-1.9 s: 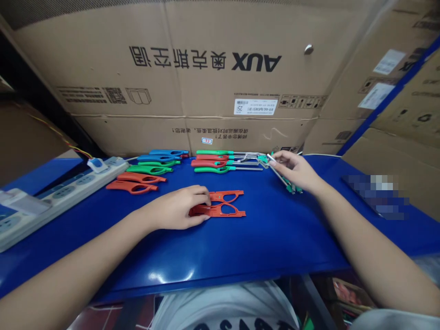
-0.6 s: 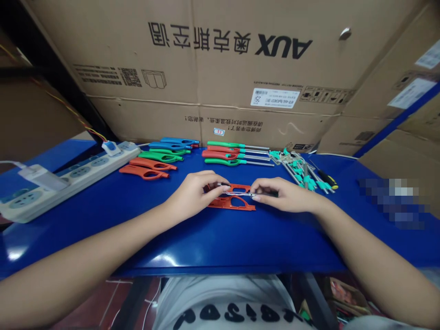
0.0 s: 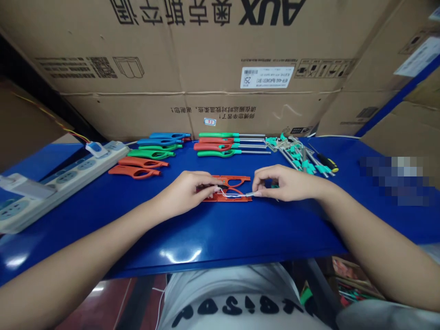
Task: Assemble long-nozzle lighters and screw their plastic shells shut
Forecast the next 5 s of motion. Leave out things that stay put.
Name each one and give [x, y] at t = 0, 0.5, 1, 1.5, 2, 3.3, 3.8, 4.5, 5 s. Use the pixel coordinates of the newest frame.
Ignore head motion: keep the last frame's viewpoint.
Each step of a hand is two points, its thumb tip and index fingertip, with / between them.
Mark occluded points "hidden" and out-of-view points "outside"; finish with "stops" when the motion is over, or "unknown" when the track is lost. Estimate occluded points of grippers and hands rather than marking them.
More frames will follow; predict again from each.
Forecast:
red lighter shell half: [224, 196] [225, 196] [224, 198] [223, 198] [222, 198] [221, 201] [226, 202] stops
metal nozzle tube with green collar: [258, 193] [256, 197] [254, 195] [253, 196] [250, 196] [253, 194] [266, 188] [266, 190] [258, 195]
left hand: [221, 188]/[226, 185] [222, 192]/[223, 193] [222, 195]/[225, 196] [221, 197]/[224, 201] [220, 201]/[222, 201] [223, 206]/[231, 191] [228, 208]/[237, 199] [227, 208]/[227, 205] [223, 207]/[236, 203]
right hand: [255, 195]/[256, 195] [258, 197]/[258, 200] [256, 193]/[262, 201] [247, 202]/[243, 199] [245, 202]/[243, 200] [244, 195]/[250, 196] [239, 191]/[245, 194] [237, 194]/[246, 197] [251, 202]/[253, 202]

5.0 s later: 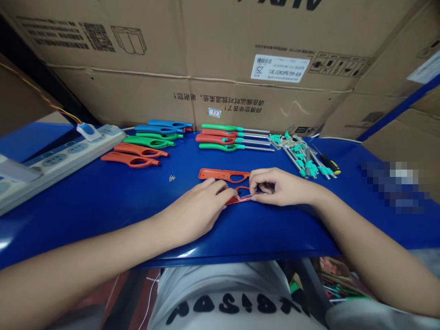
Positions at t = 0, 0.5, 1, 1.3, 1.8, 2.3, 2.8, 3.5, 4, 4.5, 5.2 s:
right hand: [254, 199]/[255, 199] [254, 196]/[253, 202] [253, 199]/[248, 203] [254, 200]/[249, 204] [256, 199]/[249, 204] [254, 201]/[247, 204] [255, 201]/[247, 206] [255, 199]/[250, 204] [254, 198]/[246, 201] stops

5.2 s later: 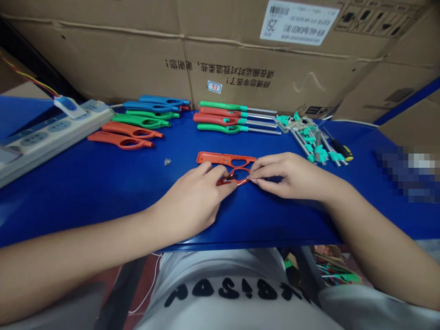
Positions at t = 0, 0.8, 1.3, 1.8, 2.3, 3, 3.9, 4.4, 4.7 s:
red lighter shell half: [228, 180] [229, 178] [227, 178] [236, 174] [238, 177] [236, 176] [234, 176] stops
metal nozzle tube with green collar: [267, 180] [268, 179] [269, 178] [292, 174] stops
left hand: [221, 193]/[238, 185] [221, 192]/[238, 184] [219, 189]/[239, 182] [219, 183]/[239, 180] [223, 181]/[239, 177] [228, 182]/[243, 173] [227, 184]/[241, 178] stops
right hand: [257, 182]/[248, 186] [258, 182]/[248, 185] [257, 186]/[244, 181] [315, 127]/[306, 124] [304, 135]/[303, 126] [308, 129]/[308, 123] [306, 136]/[307, 135] [297, 135]/[303, 137] [305, 133]/[305, 137]

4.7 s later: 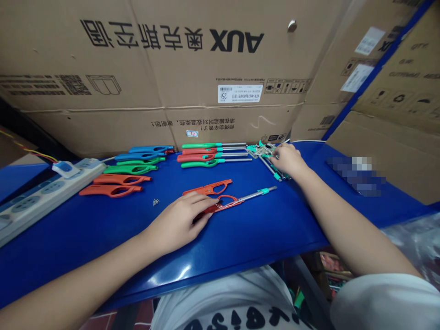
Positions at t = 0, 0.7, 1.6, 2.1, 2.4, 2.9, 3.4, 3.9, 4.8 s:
red lighter shell half: [214, 206] [216, 206] [210, 210] stops
green plastic trigger: [276, 156] [249, 178] [238, 183] [224, 201] [221, 205] stops
right hand: [271, 157]/[272, 159] [254, 170]/[248, 171] [243, 186]/[245, 187] [234, 201]/[233, 204] [231, 204]/[230, 209] [230, 205]/[228, 210] [229, 206]/[229, 210] [230, 205]/[231, 210] [230, 208]/[231, 213]

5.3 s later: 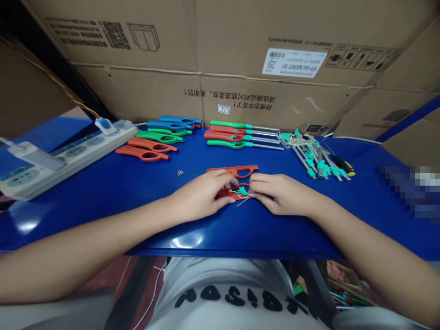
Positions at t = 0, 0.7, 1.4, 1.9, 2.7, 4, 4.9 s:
red lighter shell half: [229, 194] [236, 193] [236, 194] [238, 193] [237, 193] [237, 192] [241, 191]
left hand: [234, 197]/[240, 189] [237, 199]/[245, 194] [238, 198]/[241, 192] [236, 197]/[233, 196] [234, 197]/[230, 195] [234, 197]/[237, 192] [233, 195]/[240, 191]
right hand: [253, 194]/[255, 201] [251, 194]/[252, 198] [248, 195]/[254, 196] [247, 194]/[252, 195] [244, 193]/[252, 194] [258, 165]/[260, 168] [305, 150]/[302, 141]

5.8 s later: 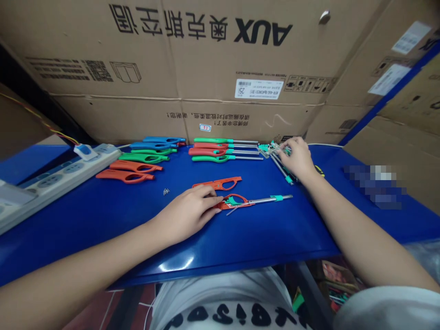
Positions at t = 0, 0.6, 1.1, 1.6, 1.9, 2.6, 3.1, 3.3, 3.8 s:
small white and metal lighter valve part: [283, 149] [225, 193] [226, 197] [219, 186] [217, 189] [213, 194] stops
left hand: [220, 208]/[226, 203] [227, 200]/[236, 196] [225, 204]/[231, 203] [228, 193]/[221, 194] [227, 193]/[216, 194] [224, 198]/[225, 191] stops
right hand: [277, 152]/[279, 151] [225, 204]/[226, 206] [230, 199]/[229, 195] [232, 199]/[237, 202] [234, 217]/[230, 213] [229, 199]/[234, 193] [231, 196]/[230, 197] stops

